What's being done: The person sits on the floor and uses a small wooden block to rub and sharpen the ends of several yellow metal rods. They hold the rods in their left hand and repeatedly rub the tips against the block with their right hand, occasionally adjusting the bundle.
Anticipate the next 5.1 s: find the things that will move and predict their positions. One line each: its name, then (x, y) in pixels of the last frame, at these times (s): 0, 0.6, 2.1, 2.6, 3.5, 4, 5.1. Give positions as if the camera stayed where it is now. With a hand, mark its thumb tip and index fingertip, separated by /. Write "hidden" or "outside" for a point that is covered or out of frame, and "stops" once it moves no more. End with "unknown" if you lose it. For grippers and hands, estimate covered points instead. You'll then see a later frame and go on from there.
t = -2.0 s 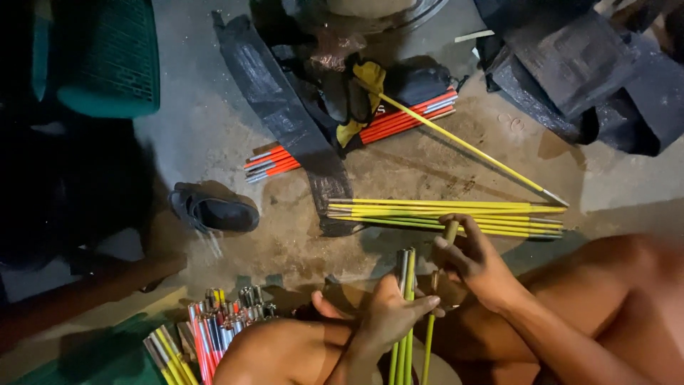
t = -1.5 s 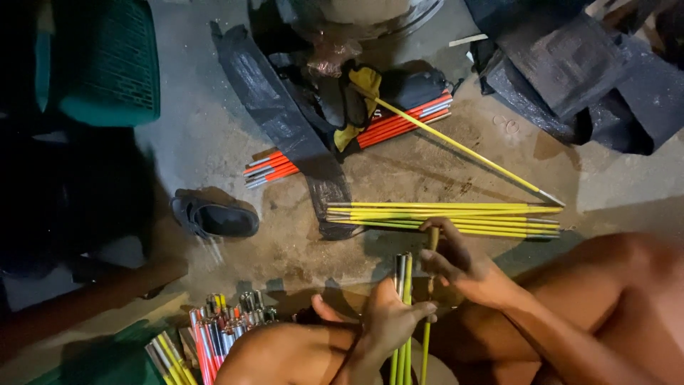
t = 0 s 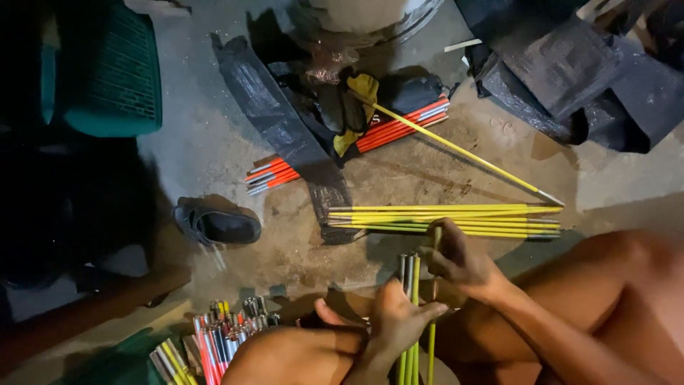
small wooden-handled tool: (437, 241) (443, 244) (474, 215) (453, 224) (446, 231) (465, 220) (438, 239)
bundle of yellow metal rods: (410, 320) (412, 321) (408, 318) (410, 319) (412, 320) (411, 319) (416, 303)
left hand: (446, 306)/(416, 302) (451, 307)/(419, 299) (439, 299)/(433, 306) (452, 306)/(426, 302) (455, 306)/(428, 300) (453, 303)/(430, 292) (449, 303)/(414, 289)
right hand: (425, 254)/(429, 242) (426, 250)/(427, 259) (461, 221)/(457, 200) (448, 229)/(438, 213) (436, 250)/(437, 219) (445, 236)/(456, 209) (425, 261)/(428, 233)

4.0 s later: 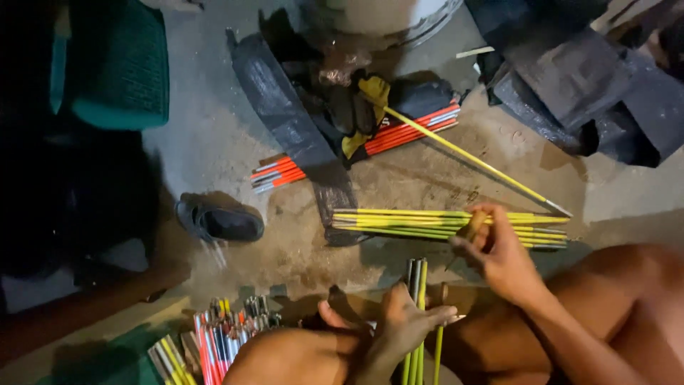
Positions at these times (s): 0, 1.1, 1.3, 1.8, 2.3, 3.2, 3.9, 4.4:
small wooden-handled tool: (473, 226) (446, 243) (451, 243) (459, 238) (464, 241) (478, 281) (527, 349) (530, 279)
bundle of yellow metal rods: (416, 323) (420, 308) (415, 302) (418, 293) (415, 302) (406, 315) (411, 340) (413, 348)
left hand: (459, 309)/(435, 296) (454, 309)/(418, 293) (446, 304)/(413, 293) (445, 303)/(423, 297) (446, 300)/(442, 307) (428, 297)/(402, 290) (446, 317)/(450, 312) (422, 330)/(442, 315)
right hand: (453, 240)/(464, 214) (432, 265)/(436, 237) (440, 261)/(439, 233) (451, 247)/(446, 234) (447, 249)/(455, 239) (468, 288)/(465, 275) (494, 327)/outside (525, 298)/(522, 268)

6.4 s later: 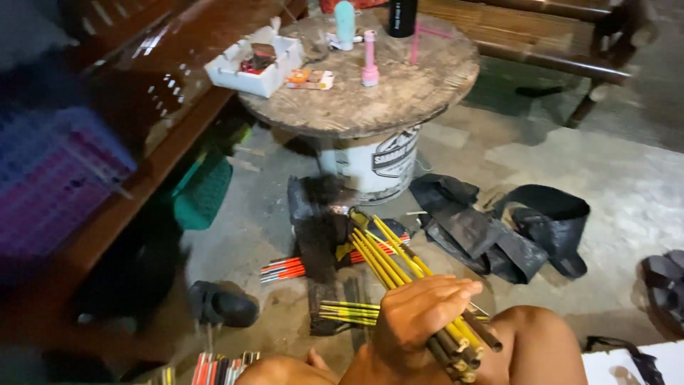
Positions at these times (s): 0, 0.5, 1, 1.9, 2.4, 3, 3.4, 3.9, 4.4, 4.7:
bundle of yellow metal rods: (417, 299) (422, 287) (388, 302) outside outside outside outside outside outside outside
left hand: (455, 330)/(472, 298) (450, 322)/(462, 292) (458, 314)/(431, 295) outside (411, 374)/(396, 373) (412, 379)/outside outside outside (410, 384)/outside (412, 380)/outside

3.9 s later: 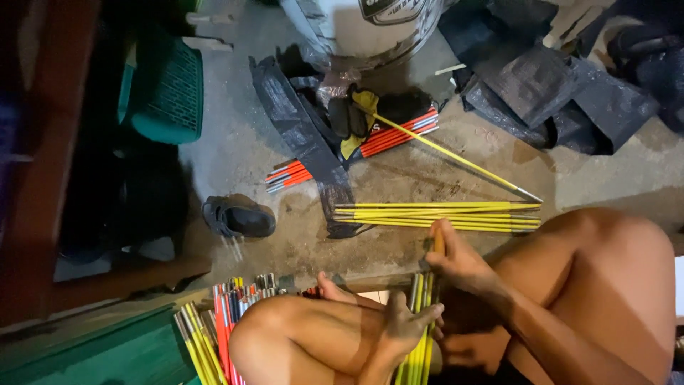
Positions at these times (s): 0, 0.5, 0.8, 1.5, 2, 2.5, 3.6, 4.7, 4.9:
left hand: (442, 301)/(420, 303) (436, 299)/(415, 301) (436, 300)/(422, 306) (437, 299)/(413, 302) (439, 302)/(417, 303) (439, 305)/(419, 306) (434, 301)/(418, 303) (429, 299)/(417, 299) (427, 297)/(410, 297)
right hand: (424, 253)/(431, 239) (431, 235)/(435, 224) (433, 243)/(446, 230) (437, 242)/(444, 234) (434, 248)/(436, 241) (433, 245)/(437, 239) (429, 249)/(433, 241) (429, 251)/(432, 242) (426, 254)/(433, 242)

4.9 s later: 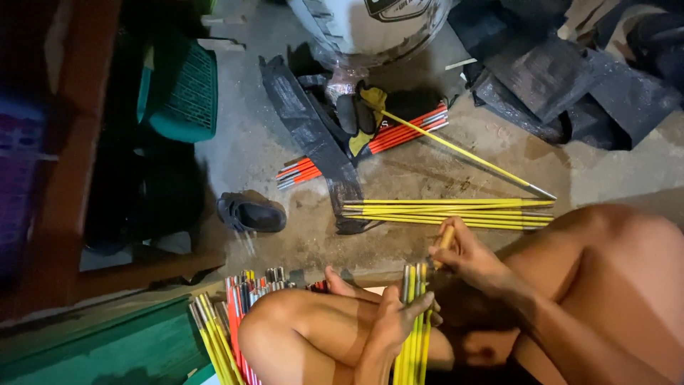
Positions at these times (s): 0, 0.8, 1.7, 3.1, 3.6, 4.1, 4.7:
left hand: (432, 293)/(415, 292) (436, 297)/(431, 291) (440, 298)/(428, 288) (447, 299)/(423, 292) (437, 293)/(425, 289) (432, 302)/(416, 283) (435, 300)/(424, 291)
right hand: (430, 250)/(437, 238) (431, 261)/(430, 247) (430, 246)/(436, 242) (427, 255)/(421, 242) (430, 243)/(422, 227) (431, 255)/(431, 221) (425, 268)/(422, 245)

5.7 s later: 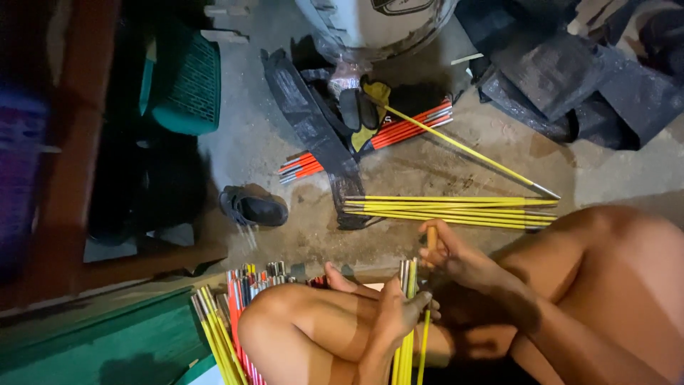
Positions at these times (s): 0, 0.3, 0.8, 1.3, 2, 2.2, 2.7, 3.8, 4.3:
small wooden-handled tool: (432, 243) (437, 236) (443, 231) (434, 232) stops
right hand: (423, 250)/(421, 236) (425, 242)/(424, 226) (438, 249)/(435, 230) (427, 238)/(425, 218) (431, 240)/(430, 229) (432, 237)/(436, 225) (426, 235)/(427, 222) (426, 241)/(431, 238) (425, 242)/(433, 237)

